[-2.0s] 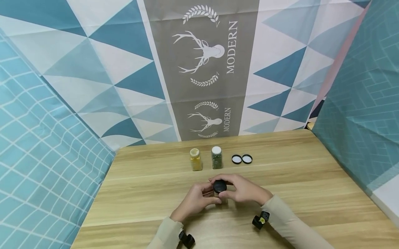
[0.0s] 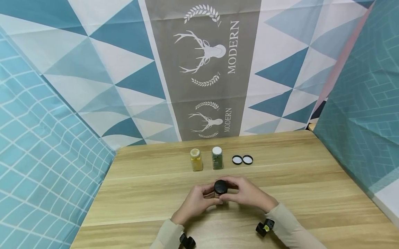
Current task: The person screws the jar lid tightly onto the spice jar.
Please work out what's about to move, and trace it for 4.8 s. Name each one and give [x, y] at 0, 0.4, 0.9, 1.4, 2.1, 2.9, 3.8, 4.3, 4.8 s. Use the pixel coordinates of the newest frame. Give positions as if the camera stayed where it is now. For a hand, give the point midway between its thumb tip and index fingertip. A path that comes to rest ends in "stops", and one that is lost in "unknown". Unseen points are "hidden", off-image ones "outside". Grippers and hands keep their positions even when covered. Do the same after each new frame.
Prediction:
black jar lid: [221, 186] [221, 186] [220, 187] [218, 186] [209, 183] [202, 181] [195, 179] [193, 178] [189, 177]
glass jar of brown spice: [221, 196] [221, 196] [221, 196] [218, 195] [209, 192] [203, 190] [196, 188] [194, 187] [190, 185]
left hand: [220, 194] [220, 194] [219, 194] [218, 194] [209, 190] [201, 189] [193, 186] [192, 186] [187, 184]
right hand: [214, 191] [218, 192] [218, 194] [215, 194] [207, 191] [199, 190] [193, 188] [192, 187] [187, 184]

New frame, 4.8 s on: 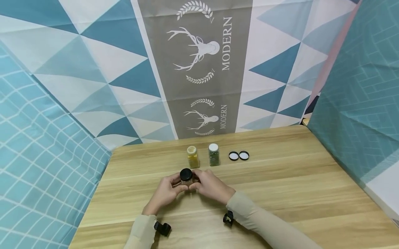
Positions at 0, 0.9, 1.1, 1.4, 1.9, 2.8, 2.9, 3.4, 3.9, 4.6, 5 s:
black jar lid: [186, 174] [181, 172] [180, 171] [178, 170] [177, 168] [174, 165] [174, 165] [172, 164] [170, 162] stops
glass jar of brown spice: [187, 183] [182, 180] [181, 180] [179, 178] [178, 176] [176, 173] [176, 173] [174, 172] [173, 170] [173, 168] [173, 167]
left hand: [184, 182] [179, 179] [178, 178] [176, 176] [174, 175] [172, 171] [171, 171] [169, 170] [168, 168] stops
right hand: [184, 182] [180, 180] [179, 179] [176, 177] [175, 175] [174, 173] [173, 172] [173, 169] [171, 170] [174, 175] [172, 172]

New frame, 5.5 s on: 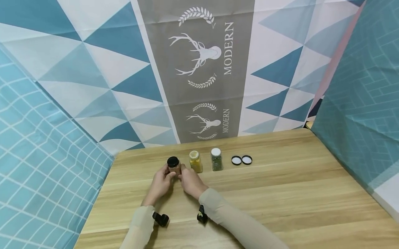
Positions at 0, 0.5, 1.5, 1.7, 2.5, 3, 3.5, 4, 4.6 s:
left hand: [171, 168] [170, 167] [162, 170] [160, 174] [177, 182] [184, 174] [187, 172] [191, 174] [191, 165]
right hand: [175, 174] [176, 171] [177, 177] [180, 180] [214, 188] [237, 177] [248, 172] [249, 182] [251, 185]

